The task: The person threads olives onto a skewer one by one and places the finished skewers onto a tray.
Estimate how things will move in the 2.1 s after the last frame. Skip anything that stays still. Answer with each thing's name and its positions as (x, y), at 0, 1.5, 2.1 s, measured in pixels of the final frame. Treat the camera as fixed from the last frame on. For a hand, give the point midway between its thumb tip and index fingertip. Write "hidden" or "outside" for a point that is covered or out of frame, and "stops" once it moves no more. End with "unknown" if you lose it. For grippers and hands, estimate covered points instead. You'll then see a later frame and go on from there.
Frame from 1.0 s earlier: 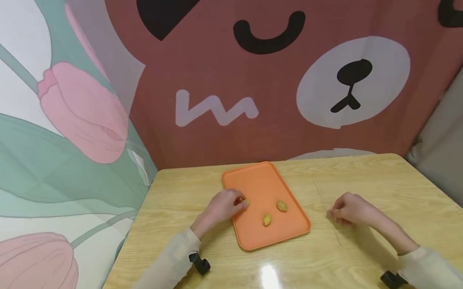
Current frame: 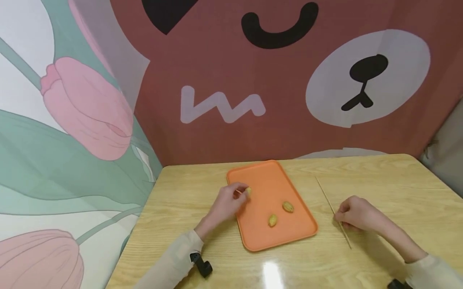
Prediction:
thin wooden skewer: (333, 212) (291, 201) (283, 211)
green olive: (247, 191) (237, 180) (243, 185)
left hand: (251, 192) (236, 178) (244, 184)
right hand: (340, 222) (312, 218) (304, 226)

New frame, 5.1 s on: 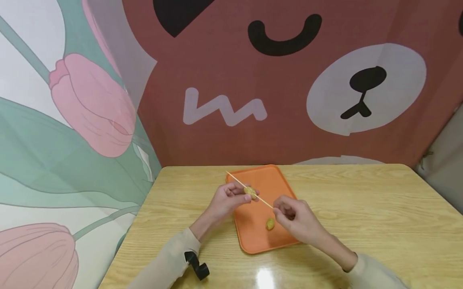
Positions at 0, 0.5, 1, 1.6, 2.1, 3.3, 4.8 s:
thin wooden skewer: (262, 200) (264, 198) (275, 191) (300, 187) (300, 189) (292, 195) (284, 203)
green olive: (250, 192) (256, 193) (269, 186) (294, 183) (294, 184) (286, 191) (280, 201)
green olive: (271, 224) (271, 224) (271, 224) (271, 224) (272, 222) (246, 179) (245, 171)
left hand: (253, 194) (258, 192) (263, 196) (274, 213) (278, 225) (250, 180) (245, 168)
right hand: (275, 213) (277, 211) (292, 207) (317, 204) (317, 205) (311, 211) (307, 221)

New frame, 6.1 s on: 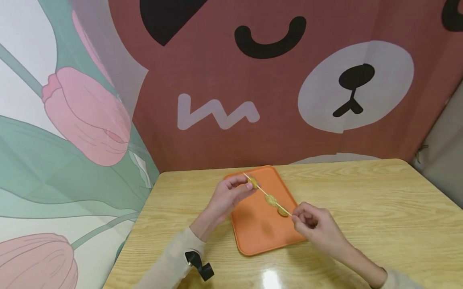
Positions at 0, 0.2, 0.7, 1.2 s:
thin wooden skewer: (277, 204) (277, 204) (277, 203) (281, 195)
green olive: (253, 183) (256, 185) (261, 190) (264, 182)
left hand: (253, 185) (256, 187) (261, 190) (256, 180)
right hand: (296, 221) (294, 221) (294, 219) (298, 212)

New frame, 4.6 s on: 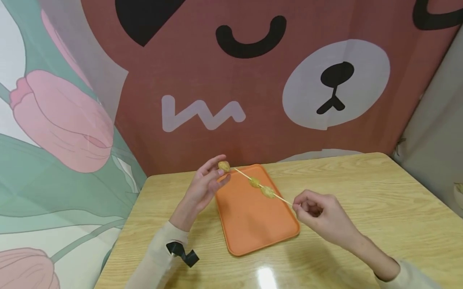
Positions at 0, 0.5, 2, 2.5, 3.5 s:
thin wooden skewer: (273, 194) (270, 196) (269, 203) (261, 205) (248, 199)
green olive: (268, 192) (265, 194) (262, 199) (254, 198) (241, 190)
green olive: (255, 183) (252, 185) (250, 189) (245, 187) (237, 178)
green olive: (224, 166) (227, 167) (239, 179) (237, 176) (232, 167)
left hand: (227, 164) (229, 166) (241, 181) (239, 175) (224, 166)
right hand: (298, 211) (294, 213) (287, 218) (274, 223) (254, 217)

